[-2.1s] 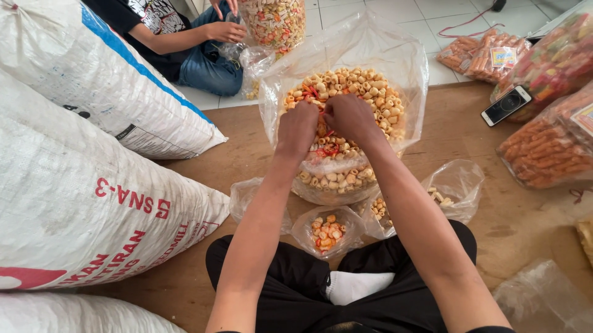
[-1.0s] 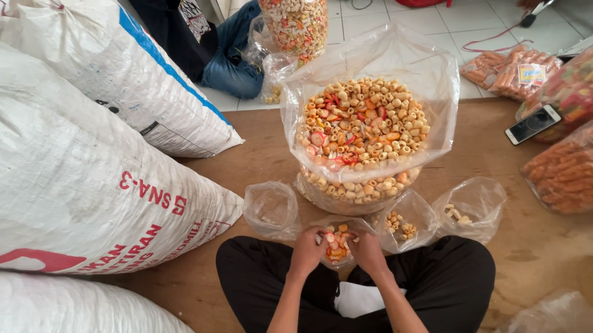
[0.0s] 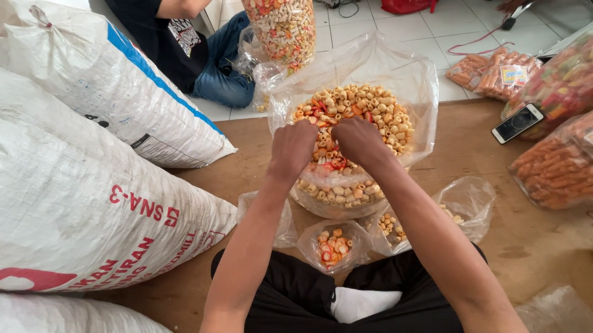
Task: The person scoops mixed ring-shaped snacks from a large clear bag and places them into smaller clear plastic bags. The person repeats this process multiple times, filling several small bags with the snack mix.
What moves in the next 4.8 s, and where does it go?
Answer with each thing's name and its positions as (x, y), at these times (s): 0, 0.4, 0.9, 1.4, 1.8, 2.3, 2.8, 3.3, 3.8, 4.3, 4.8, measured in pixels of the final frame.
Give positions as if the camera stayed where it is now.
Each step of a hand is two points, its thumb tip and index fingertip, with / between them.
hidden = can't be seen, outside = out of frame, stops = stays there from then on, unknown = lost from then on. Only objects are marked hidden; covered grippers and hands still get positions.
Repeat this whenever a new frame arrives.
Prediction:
red-edged cracker piece: hidden hidden (310, 122) (326, 228) (322, 237) hidden hidden hidden hidden hidden hidden
red-edged cracker piece: hidden hidden hidden hidden hidden hidden hidden (308, 139) (314, 225) (326, 239) hidden
orange round cracker: hidden hidden hidden hidden hidden hidden hidden hidden (330, 210) (341, 236) hidden
left hand: (307, 139)/(311, 141) (305, 140)/(308, 144) (300, 141)/(303, 148) (327, 231)/(327, 228) (325, 242)/(327, 239) (331, 214)/(333, 212) (311, 140)/(314, 141) (304, 143)/(303, 138) (311, 229)/(309, 223) (328, 240)/(326, 236) (334, 177)/(335, 170)
right hand: (346, 145)/(338, 144) (339, 138)/(342, 136) (347, 239)/(348, 240) (344, 237)/(345, 235) (341, 238)/(340, 235) (341, 228)/(335, 216) (325, 135)/(323, 131) (319, 145)/(319, 142) (333, 215)/(332, 207) (343, 238)/(342, 233) (350, 186)/(348, 176)

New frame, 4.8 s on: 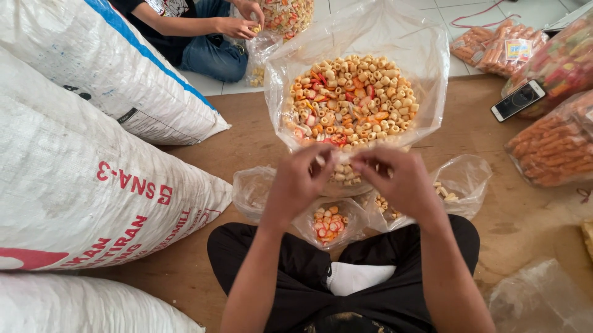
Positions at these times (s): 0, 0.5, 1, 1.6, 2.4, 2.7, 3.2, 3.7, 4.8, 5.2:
red-edged cracker piece: hidden hidden hidden (321, 119) (316, 218) hidden hidden hidden hidden hidden
orange round cracker: hidden hidden hidden (347, 191) (335, 215) hidden hidden hidden hidden hidden
white stick snack: hidden hidden hidden hidden hidden hidden hidden hidden (334, 147) (387, 204)
white stick snack: hidden hidden hidden hidden hidden hidden hidden hidden (371, 186) (429, 194)
left hand: (338, 161)/(339, 153) (311, 114)/(314, 117) (306, 115)/(311, 120) (324, 125)/(323, 119) (319, 223)/(320, 219) (321, 206)/(322, 203) (306, 105)/(307, 111) (307, 101)/(309, 107) (321, 143)/(328, 142) (380, 198)/(384, 201)
right hand: (355, 170)/(352, 160) (327, 119)/(333, 120) (324, 114)/(332, 111) (352, 200)/(354, 190) (335, 218)/(335, 213) (344, 212)/(339, 204) (326, 119)/(324, 115) (322, 120)/(325, 113) (372, 193)/(377, 181) (429, 201)/(437, 197)

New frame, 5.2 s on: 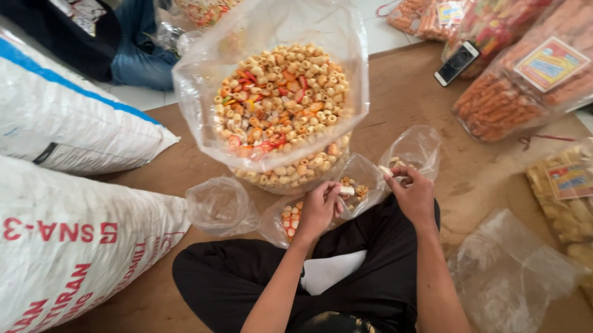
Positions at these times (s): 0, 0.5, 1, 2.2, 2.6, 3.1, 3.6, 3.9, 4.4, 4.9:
white stick snack: (346, 191) (401, 159) hidden hidden hidden hidden hidden hidden hidden hidden
white stick snack: (385, 171) (421, 162) hidden hidden hidden hidden hidden hidden hidden hidden
white stick snack: hidden hidden hidden hidden hidden hidden hidden (269, 107) (311, 149) (391, 165)
white stick snack: hidden hidden hidden hidden hidden hidden (279, 97) (305, 107) (371, 146) (411, 151)
left hand: (338, 186)/(343, 188) (397, 159)/(398, 157) (400, 160)/(403, 153) (267, 116)/(271, 122) (265, 110)/(270, 118) (264, 116)/(268, 119) (266, 116)/(268, 116) (262, 112)/(261, 106) (303, 161)/(296, 160) (384, 175)/(379, 167)
right hand: (386, 178)/(393, 173) (422, 166)/(428, 163) (422, 164)/(426, 158) (284, 99)/(284, 99) (281, 96)/(283, 99) (287, 96)/(287, 99) (282, 94)/(288, 93) (315, 105)/(310, 100) (385, 141)/(371, 138) (422, 153)/(416, 148)

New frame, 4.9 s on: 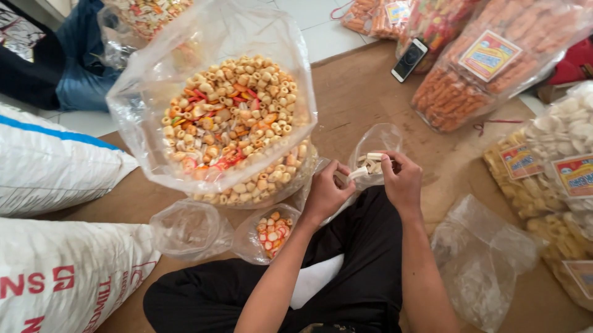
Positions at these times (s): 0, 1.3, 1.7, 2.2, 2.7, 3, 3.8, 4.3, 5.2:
small tan ring snack: hidden hidden hidden hidden hidden hidden (327, 179) (345, 187) (343, 189)
left hand: (351, 184)/(346, 176) (373, 169)/(373, 162) (350, 150)/(353, 139) (258, 119)/(259, 112) (260, 120)/(263, 121) (255, 116)/(261, 113) (265, 116)/(266, 115) (338, 210)/(336, 200) (331, 193)/(328, 189)
right hand: (385, 157)/(379, 153) (396, 154)/(396, 147) (363, 123)/(355, 115) (273, 114)/(270, 109) (280, 109)/(281, 107) (262, 100)/(261, 97) (323, 185)/(325, 171) (341, 190)/(344, 179) (342, 191)/(343, 182)

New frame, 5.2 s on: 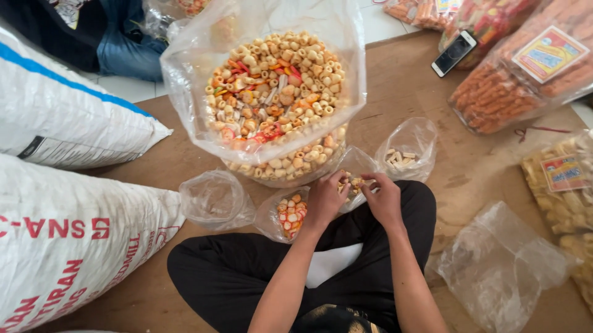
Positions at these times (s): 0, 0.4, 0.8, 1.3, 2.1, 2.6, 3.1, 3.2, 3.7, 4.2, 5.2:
small tan ring snack: hidden hidden hidden hidden hidden hidden (319, 179) (337, 185) hidden hidden hidden
left hand: (349, 185)/(347, 180) (287, 132)/(290, 121) (258, 96)/(264, 92) (257, 74)/(267, 71) (263, 65)/(269, 70) (271, 67)/(274, 58) (322, 185)/(319, 176) (339, 189)/(338, 181) (349, 178)/(349, 176) (350, 182)/(351, 168) (259, 59)/(265, 69)
right hand: (361, 185)/(363, 175) (303, 132)/(304, 125) (279, 91)/(276, 91) (292, 82)/(290, 71) (290, 81)/(289, 66) (296, 88)/(295, 75) (355, 175)/(360, 168) (356, 185)/(359, 178) (360, 178)/(360, 169) (368, 164)/(367, 155) (303, 48)/(294, 49)

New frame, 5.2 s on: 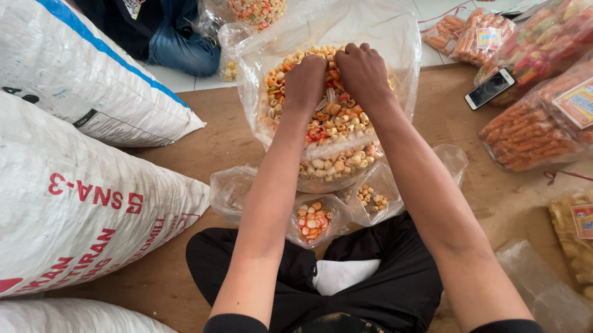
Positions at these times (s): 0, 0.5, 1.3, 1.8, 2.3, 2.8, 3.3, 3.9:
left hand: (314, 74)/(319, 84) (314, 71)/(319, 80) (399, 208)/(398, 201) (388, 211)/(390, 204) (398, 211)/(403, 196) (313, 118)/(314, 109) (329, 112)/(331, 109) (341, 107)/(338, 107)
right hand: (356, 69)/(347, 69) (351, 68)/(345, 68) (405, 211)/(408, 204) (398, 208)/(401, 198) (410, 192)/(413, 179) (343, 109)/(341, 104) (344, 109)/(339, 105) (355, 127)/(361, 113)

